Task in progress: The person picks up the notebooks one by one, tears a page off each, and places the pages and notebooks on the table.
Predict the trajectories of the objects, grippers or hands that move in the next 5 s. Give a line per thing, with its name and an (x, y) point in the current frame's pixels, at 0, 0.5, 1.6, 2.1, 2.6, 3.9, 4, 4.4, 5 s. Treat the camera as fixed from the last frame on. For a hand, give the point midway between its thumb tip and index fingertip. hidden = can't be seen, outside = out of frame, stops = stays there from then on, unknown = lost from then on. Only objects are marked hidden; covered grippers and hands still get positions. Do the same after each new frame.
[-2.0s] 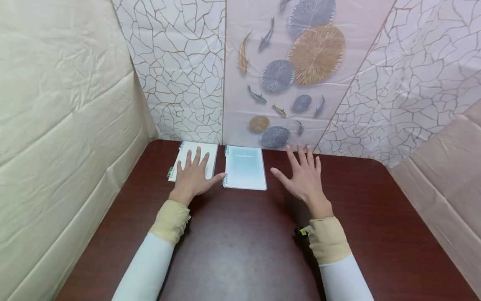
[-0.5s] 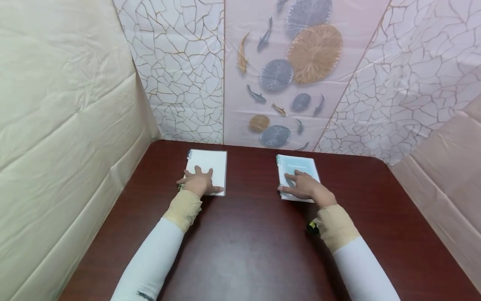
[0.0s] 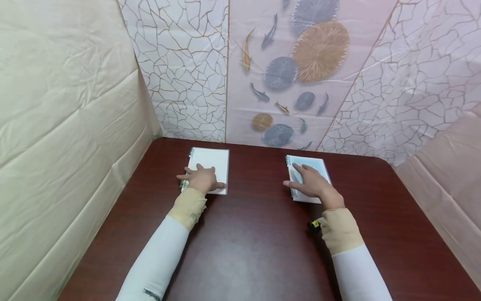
white notebook with translucent cover: (207, 171) (208, 171) (199, 171) (194, 172) stops
left hand: (225, 175) (232, 176) (172, 150) (155, 164) (162, 165) (204, 168) stops
right hand: (292, 173) (252, 171) (227, 181) unknown

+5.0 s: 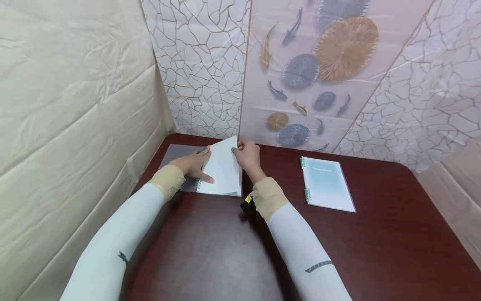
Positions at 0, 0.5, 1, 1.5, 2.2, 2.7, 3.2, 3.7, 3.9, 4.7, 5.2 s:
white notebook page: (222, 166) (222, 169) (223, 169) (224, 169) (235, 173) (262, 172) (264, 176) (269, 175) stops
right hand: (239, 146) (243, 155) (244, 158) (245, 155) (256, 158) (281, 154) (265, 158) (231, 179) stops

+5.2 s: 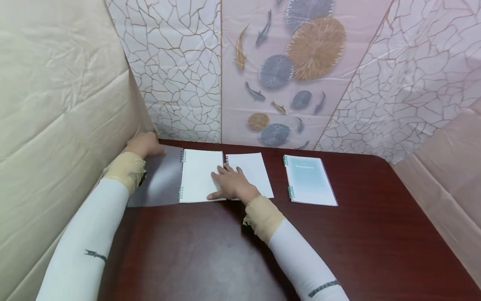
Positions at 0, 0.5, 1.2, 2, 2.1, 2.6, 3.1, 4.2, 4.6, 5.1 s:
white notebook with translucent cover: (188, 176) (196, 176) stops
left hand: (167, 151) (174, 149) (217, 169) (223, 184) (225, 172) (214, 141) (219, 148) (315, 195) (320, 189) (299, 145)

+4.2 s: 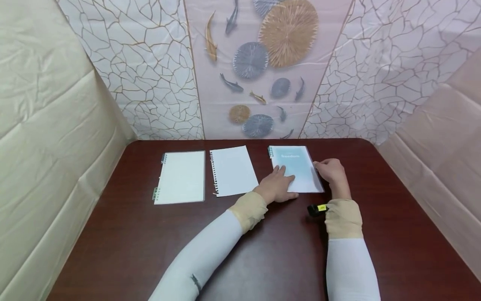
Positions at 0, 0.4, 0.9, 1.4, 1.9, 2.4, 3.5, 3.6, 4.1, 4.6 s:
light blue notebook: (295, 168) (295, 167) (289, 170) (276, 169) stops
left hand: (300, 184) (304, 178) (279, 136) (248, 155) (245, 169) (287, 165) (285, 169) stops
right hand: (320, 166) (317, 157) (293, 143) (306, 155) (306, 162) (307, 162) (306, 149) (307, 152) (310, 161) (316, 155)

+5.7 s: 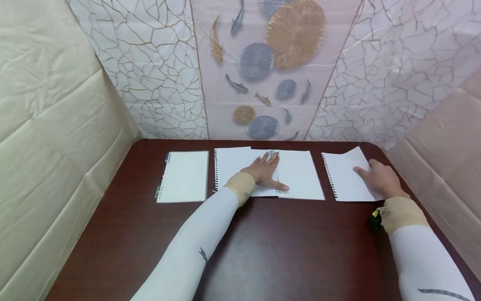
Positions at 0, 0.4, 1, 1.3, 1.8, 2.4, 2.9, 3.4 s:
light blue notebook: (280, 174) (280, 174) (280, 174) (280, 174) (278, 175) (278, 173) (295, 174) (297, 169)
left hand: (287, 171) (287, 171) (274, 153) (267, 153) (260, 145) (254, 138) (284, 128) (289, 147)
right hand: (366, 164) (357, 152) (299, 155) (292, 168) (295, 176) (295, 176) (302, 147) (314, 159)

